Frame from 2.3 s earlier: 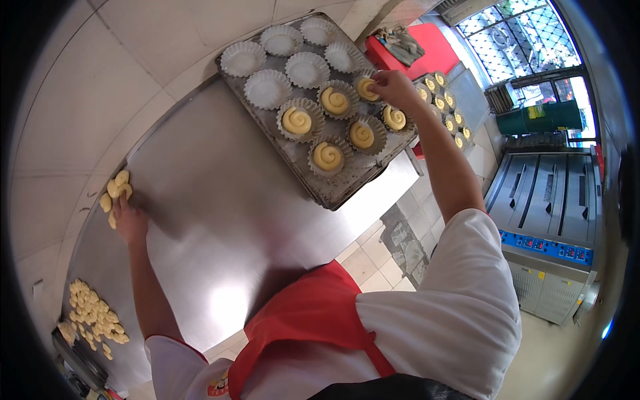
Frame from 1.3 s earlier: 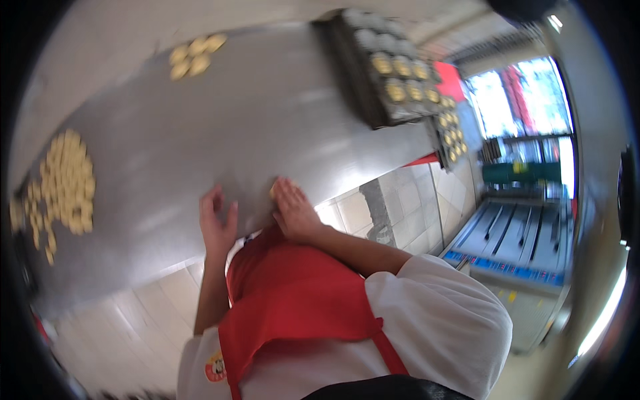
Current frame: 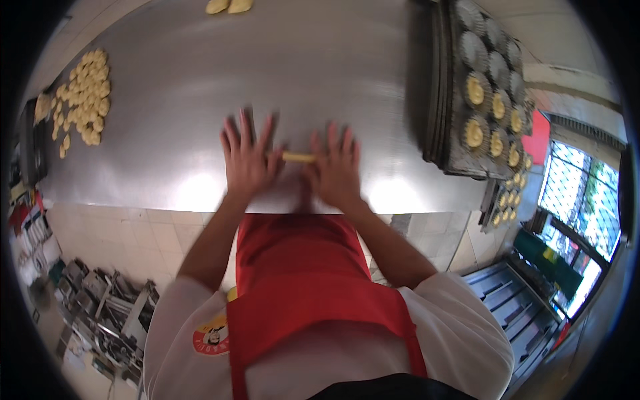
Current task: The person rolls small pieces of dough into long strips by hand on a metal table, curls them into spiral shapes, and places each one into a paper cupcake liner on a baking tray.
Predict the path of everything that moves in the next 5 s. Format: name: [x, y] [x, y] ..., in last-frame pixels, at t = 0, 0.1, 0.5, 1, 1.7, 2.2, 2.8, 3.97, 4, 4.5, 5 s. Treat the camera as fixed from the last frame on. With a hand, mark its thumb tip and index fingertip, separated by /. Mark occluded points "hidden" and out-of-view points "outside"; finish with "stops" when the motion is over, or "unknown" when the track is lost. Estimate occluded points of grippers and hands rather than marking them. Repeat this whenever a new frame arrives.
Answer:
yellow dough piece: [297, 157] [287, 124] [290, 162] [273, 262] [334, 210] [425, 116] [468, 48] stops
yellow dough piece: [240, 5] [240, 5] [240, 5] [240, 5] [240, 5] [240, 5] [231, 2] [313, 117] [312, 132] [301, 118] [291, 90]
left hand: [277, 147]/[269, 115] [260, 76]/[239, 49] [268, 199]/[260, 167] [280, 208]/[274, 197] [330, 202]/[322, 190] [436, 105]/[432, 95] [231, 16]/[236, 0] [286, 187]/[284, 158] [302, 194]/[303, 163] [315, 90]/[312, 56] [261, 51]/[243, 24]
right hand: [306, 166]/[316, 133] [310, 94]/[331, 64] [319, 189]/[316, 164] [276, 293]/[264, 292] [382, 263]/[377, 259] [451, 116]/[437, 103] [478, 60]/[484, 52] [287, 117]/[318, 82] [284, 139]/[310, 105] [308, 83]/[321, 51] [318, 49]/[337, 22]

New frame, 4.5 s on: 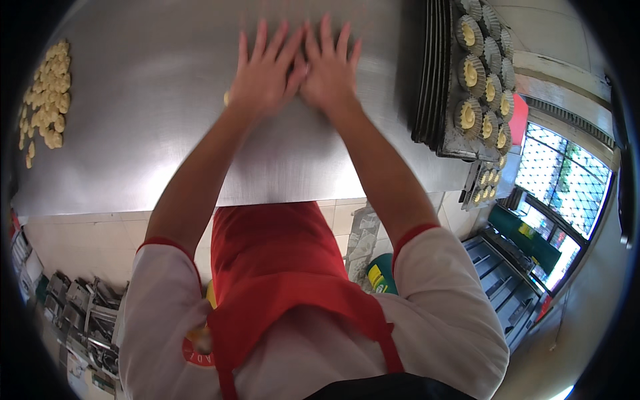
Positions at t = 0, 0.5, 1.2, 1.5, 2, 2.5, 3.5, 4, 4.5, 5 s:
yellow dough piece: [285, 97] [275, 66] [282, 144] [325, 182] [318, 222] [367, 128] [487, 21] stops
yellow dough piece: outside outside outside outside outside outside outside [275, 160] [293, 81] [293, 78]
left hand: [302, 66]/[301, 30] [245, 23]/outside [236, 157]/[238, 146] [292, 246]/[293, 220] [294, 255]/[301, 241] [381, 154]/[380, 132] outside [241, 165]/[235, 141] [261, 174]/[252, 134] [294, 47]/[283, 10]
right hand: [295, 58]/[310, 24] [309, 23]/outside [317, 211]/[313, 202] [365, 280]/[353, 274] [358, 262]/[362, 238] [386, 164]/[393, 142] [449, 51]/[448, 42] [278, 174]/[283, 147] [277, 75]/[318, 46] [302, 49]/[328, 19]

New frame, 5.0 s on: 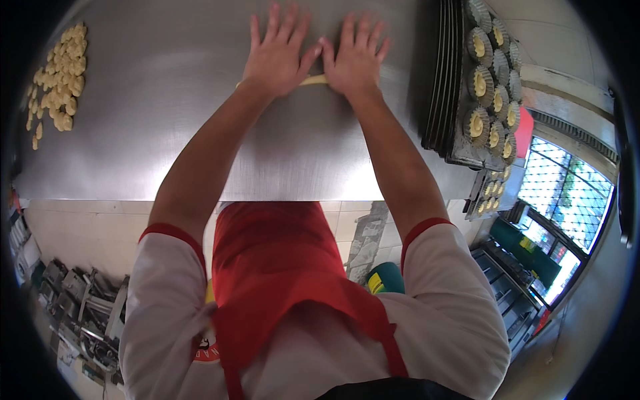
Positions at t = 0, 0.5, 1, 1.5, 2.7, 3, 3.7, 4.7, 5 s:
yellow dough piece: [312, 80] [304, 83] [297, 137] [311, 231] [498, 66] stops
yellow dough piece: outside outside outside outside outside outside [282, 162] [315, 89] [305, 152]
left hand: [315, 50]/[308, 13] [267, 36]/[243, 8] [226, 149]/[232, 134] [288, 217]/[287, 205] outside outside [244, 160]/[239, 139] [319, 70]/[320, 32] [288, 175]/[287, 142]
right hand: [322, 53]/[349, 26] [341, 49]/[367, 25] [355, 146]/[354, 135] [359, 264]/[354, 246] [502, 67]/[500, 58] [511, 86]/[512, 78] [279, 169]/[287, 143] [324, 51]/[346, 25] [314, 184]/[324, 150]

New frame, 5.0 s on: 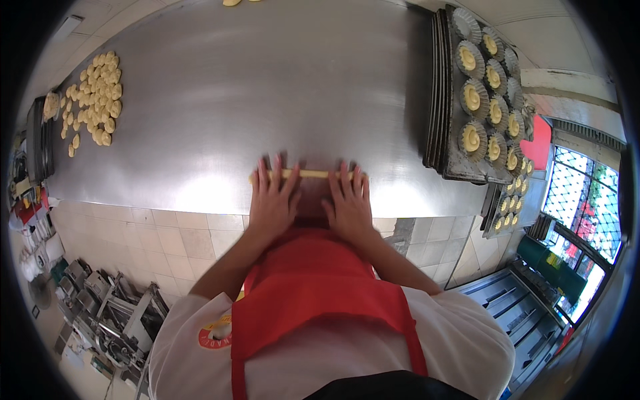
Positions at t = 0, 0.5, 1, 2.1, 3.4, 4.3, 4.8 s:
yellow dough piece: [311, 174] [302, 153] [270, 253] [521, 105] hidden [515, 95] [515, 95]
yellow dough piece: outside outside outside outside [326, 162] [348, 103] [321, 96]
left hand: [299, 195]/[296, 165] [287, 171]/[277, 141] [279, 193]/[276, 177] [421, 36]/[414, 12] [241, 178]/[233, 161] [306, 173]/[305, 141] [315, 77]/[298, 46]
right hand: [323, 203]/[331, 171] [332, 169]/[338, 141] [302, 277]/[292, 277] [524, 108]/[522, 101] [288, 196]/[299, 166] [307, 78]/[337, 50] [324, 63]/[347, 36]

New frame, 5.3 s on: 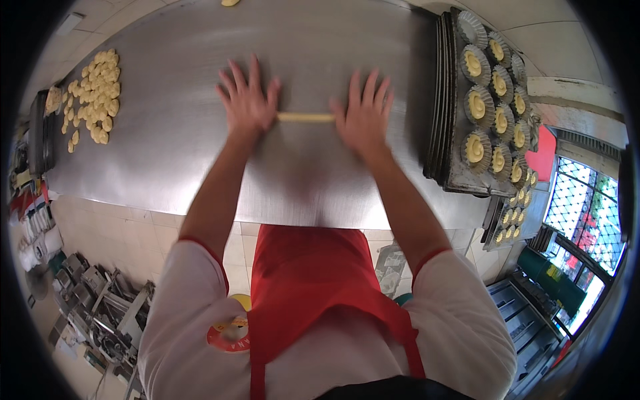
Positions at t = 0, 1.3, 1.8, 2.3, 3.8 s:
yellow dough piece: [305, 117] [305, 288] [408, 170] [465, 32] [467, 28]
yellow dough piece: [230, 2] [230, 2] [230, 2] [221, 5] [301, 186]
left hand: [276, 80]/[255, 54] [313, 259]/[312, 247] [399, 149]/[411, 139] [233, 3]/[210, 3] [315, 196]/[313, 159]
right hand: [333, 101]/[360, 73] [330, 281]/[332, 262] [417, 169]/[407, 152] [466, 29]/[470, 26] [284, 201]/[304, 171]

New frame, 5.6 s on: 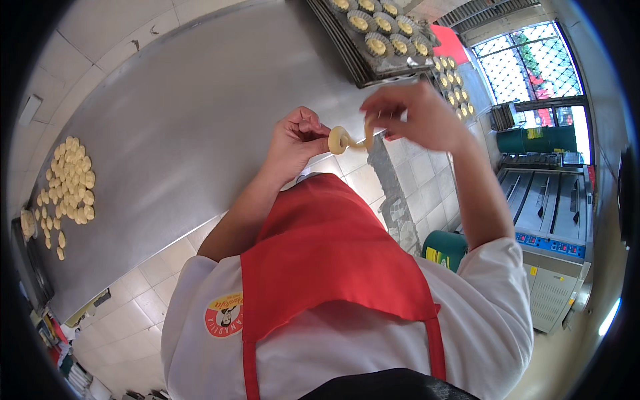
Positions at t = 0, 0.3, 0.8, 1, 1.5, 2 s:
yellow dough piece: [404, 26] [404, 26] [404, 26] [404, 26] [400, 27] [464, 45]
yellow dough piece: [340, 3] [340, 3] [340, 3] [340, 3] [333, 3] [419, 10]
yellow dough piece: [366, 5] [366, 5] [366, 5] [366, 5] [358, 6] [434, 17]
yellow dough piece: [389, 8] [389, 8] [389, 8] [389, 8] [384, 8] [449, 24]
yellow dough piece: [341, 140] [397, 77] outside outside outside [495, 22]
metal baking tray with paper liners: [380, 26] [380, 26] [380, 26] [380, 26] [373, 21] [445, 41]
left hand: [334, 140]/[321, 131] [363, 93]/[364, 89] outside outside [327, 44]/[317, 38] [407, 53]/[394, 37]
right hand: [373, 117]/[365, 105] [383, 81]/[379, 80] outside outside [403, 21]/[394, 24] [464, 40]/[452, 40]

